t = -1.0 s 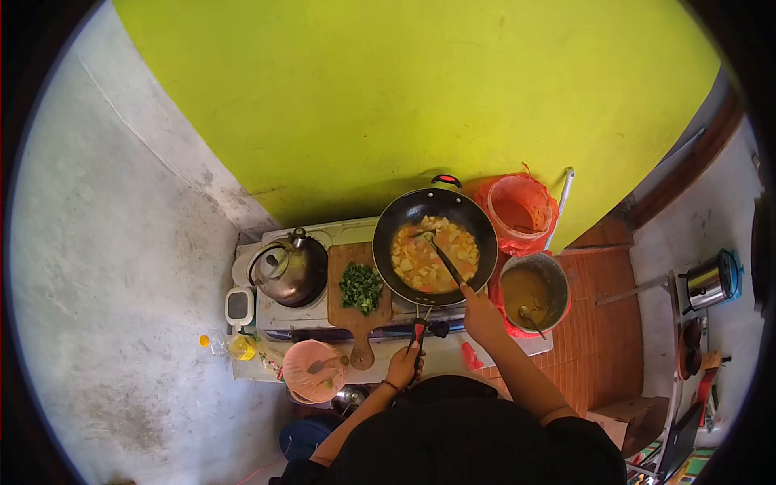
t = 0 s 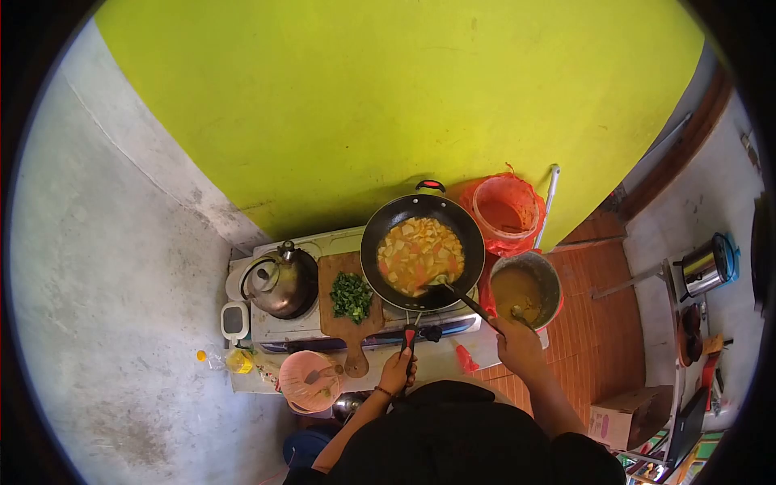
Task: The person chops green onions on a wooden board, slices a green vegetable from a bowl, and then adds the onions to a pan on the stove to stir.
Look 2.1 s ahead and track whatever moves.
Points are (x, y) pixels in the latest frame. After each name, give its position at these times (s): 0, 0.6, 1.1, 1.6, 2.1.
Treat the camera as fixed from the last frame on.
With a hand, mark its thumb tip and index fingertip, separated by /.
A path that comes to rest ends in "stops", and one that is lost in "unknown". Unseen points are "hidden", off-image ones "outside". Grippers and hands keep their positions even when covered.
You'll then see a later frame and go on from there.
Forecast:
metal spatula with black handle: (467, 301) (437, 259) (443, 295) (478, 304) (448, 268)
right hand: (502, 336)/(495, 321) (462, 301)/(458, 282) (479, 332)/(470, 315) (518, 338)/(510, 323) (479, 308)/(474, 292)

